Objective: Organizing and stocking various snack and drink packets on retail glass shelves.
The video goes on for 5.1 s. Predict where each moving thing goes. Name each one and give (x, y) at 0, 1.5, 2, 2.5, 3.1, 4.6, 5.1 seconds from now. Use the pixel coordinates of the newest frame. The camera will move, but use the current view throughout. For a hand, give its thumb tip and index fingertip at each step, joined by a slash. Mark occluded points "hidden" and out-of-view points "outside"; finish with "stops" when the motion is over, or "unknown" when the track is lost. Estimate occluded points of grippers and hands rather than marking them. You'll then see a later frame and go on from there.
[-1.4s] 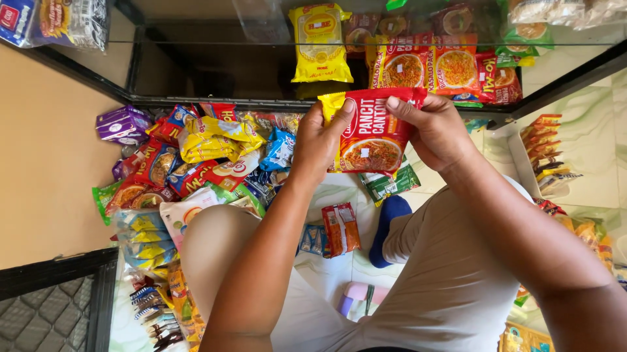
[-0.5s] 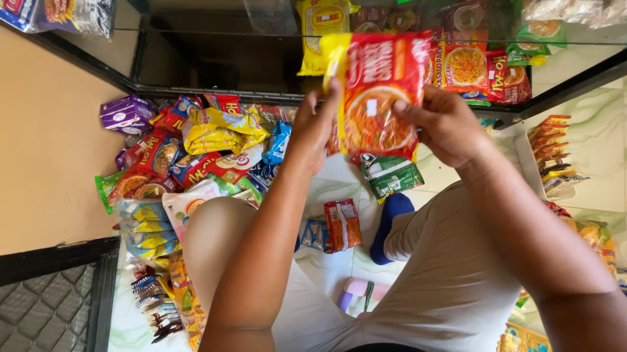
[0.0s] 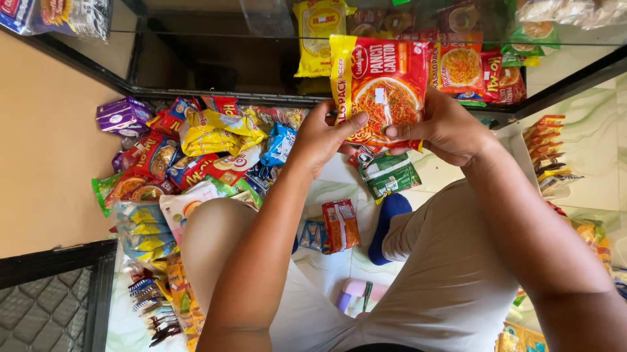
red and yellow Pancit Canton Kasalo pack: (380, 91) (469, 56) (461, 63) stops
green Pancit Canton Kasalo pack: (390, 174) (390, 174) (390, 174) (391, 180) (397, 110) (375, 111) (366, 107)
left hand: (365, 116)/(356, 108) (434, 94)/(438, 76) (425, 94)/(424, 78) (377, 201)/(357, 195) (409, 145)/(373, 101) (371, 137)/(360, 107) (366, 139)/(359, 101)
right hand: (391, 131)/(384, 96) (475, 88)/(475, 76) (484, 82)/(493, 70) (403, 188)/(417, 171) (407, 110)/(405, 98) (390, 117)/(383, 104) (370, 138)/(378, 94)

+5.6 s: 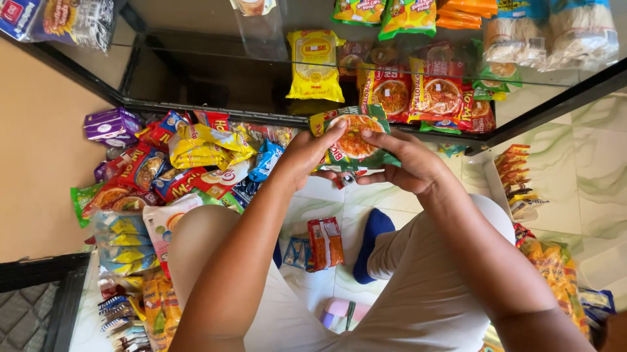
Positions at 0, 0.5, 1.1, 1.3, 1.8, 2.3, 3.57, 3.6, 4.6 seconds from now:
green Pancit Canton Kasalo pack: (353, 137) (369, 116) (362, 125) (363, 130) (374, 140) (367, 122) (376, 124) (377, 120) (375, 127)
left hand: (345, 124)/(349, 130) (362, 152)/(331, 105) (359, 148)/(353, 117) (358, 155)/(349, 120) (366, 155)/(362, 135) (350, 126)/(350, 117) (336, 122)/(312, 96) (336, 121)/(315, 97) (357, 131)/(351, 106)
right hand: (370, 131)/(360, 131) (370, 153)/(366, 121) (371, 149)/(366, 125) (378, 136)/(375, 117) (402, 113)/(396, 109) (369, 141)/(369, 126) (413, 105)/(406, 105) (415, 103)/(409, 102) (389, 120)/(378, 111)

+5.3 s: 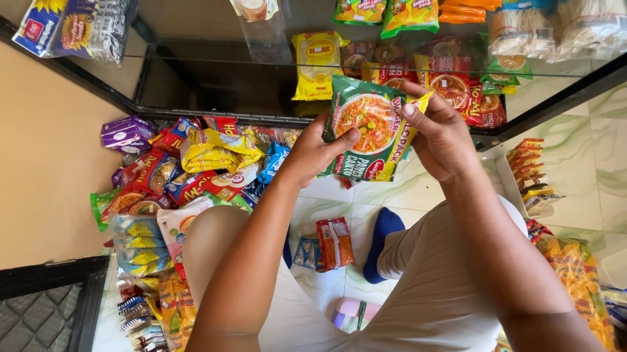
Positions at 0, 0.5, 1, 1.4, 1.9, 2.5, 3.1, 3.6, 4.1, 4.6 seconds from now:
green Pancit Canton Kasalo pack: (374, 130) (376, 135) (361, 145) (366, 141) (367, 158) (397, 87) (391, 86) stops
small red Pancit Canton pack: (335, 242) (335, 242) (335, 242) (335, 242) (335, 242) (335, 242) (335, 242) (335, 242) (335, 242) (332, 226)
left hand: (359, 131)/(356, 111) (364, 132)/(362, 115) (350, 131)/(349, 129) (347, 132)/(341, 128) (345, 153)/(336, 152) (377, 106)/(370, 96) (402, 106)/(380, 82) (402, 107)/(382, 82) (358, 139)/(343, 125) (332, 209)/(320, 212)
right hand: (411, 105)/(406, 93) (422, 97)/(408, 99) (371, 140)/(379, 120) (378, 138)/(393, 112) (371, 158)/(369, 150) (403, 100)/(413, 93) (438, 124)/(437, 93) (438, 127)/(445, 86) (387, 152)/(379, 125) (343, 212)/(346, 212)

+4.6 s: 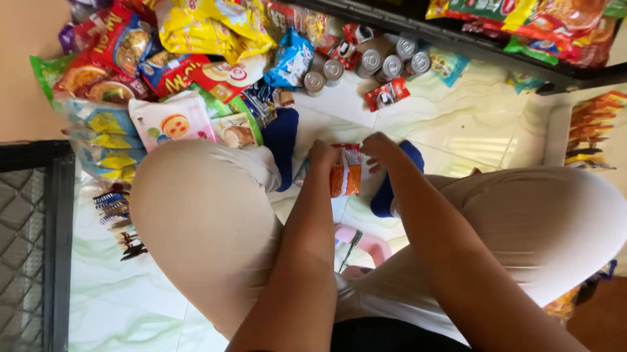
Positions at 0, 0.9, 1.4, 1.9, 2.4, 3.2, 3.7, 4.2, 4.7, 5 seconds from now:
small red Pancit Canton pack: (345, 169) (441, 56) (561, 129) (610, 37) (561, 77) (520, 85) (441, 93) (497, 79) (614, 8) (595, 2)
left hand: (344, 143)/(327, 144) (373, 49)/(338, 9) (459, 84)/(439, 40) (441, 36)/outside outside outside (418, 65)/(409, 58) (443, 89)/(439, 55) (537, 36)/(563, 7) (528, 21)/outside
right hand: (356, 148)/(358, 147) (414, 76)/(402, 45) (525, 56)/(513, 27) (578, 15)/outside (554, 38)/(551, 9) (485, 89)/(479, 55) (447, 87)/(431, 76) (511, 101)/(505, 66) (591, 31)/(598, 6) (577, 19)/outside

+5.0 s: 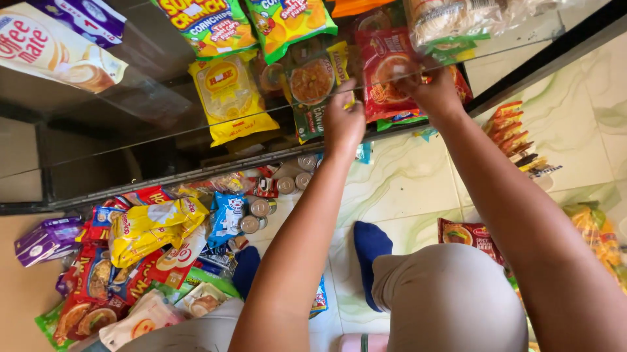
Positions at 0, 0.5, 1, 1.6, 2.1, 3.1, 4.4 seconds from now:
green Pancit Canton Kasalo pack: (317, 90) (323, 86) (330, 81) (322, 67) (314, 57) stops
small red Pancit Canton pack: (390, 72) (387, 68) (392, 65) (380, 48) (377, 34) stops
red Premium Classic sachet: (323, 200) (323, 200) (323, 200) (323, 200) (323, 200) (323, 200) (257, 177)
left hand: (357, 102)/(354, 82) (323, 105)/(309, 109) (334, 111)/(317, 98) (333, 87)/(293, 63) (366, 134)/(335, 87) (305, 190)/(296, 185) (249, 196)/(237, 173)
right hand: (397, 80)/(405, 58) (393, 77)/(398, 74) (395, 82)/(397, 65) (385, 48)/(399, 18) (359, 115)/(362, 68) (348, 195)/(341, 186) (266, 197)/(276, 181)

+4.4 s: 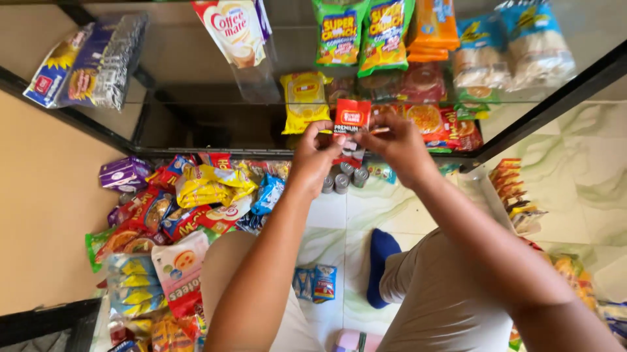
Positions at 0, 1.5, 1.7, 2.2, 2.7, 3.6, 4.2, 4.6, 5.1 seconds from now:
red Premium Classic sachet: (351, 127) (484, 40) outside outside outside hidden hidden hidden hidden
red Premium Classic sachet: hidden hidden hidden hidden hidden (311, 173) (318, 182) (313, 177) (332, 128)
left hand: (344, 136)/(337, 125) (457, 94)/(459, 37) (563, 19)/outside outside outside (308, 180)/(309, 179) (310, 181)/(314, 182) (302, 174)/(300, 175) (320, 106)/(317, 112)
right hand: (361, 132)/(368, 126) (505, 81)/(501, 39) outside outside outside (320, 173)/(316, 173) (320, 182)/(317, 174) (321, 176)/(314, 170) (358, 142)/(365, 133)

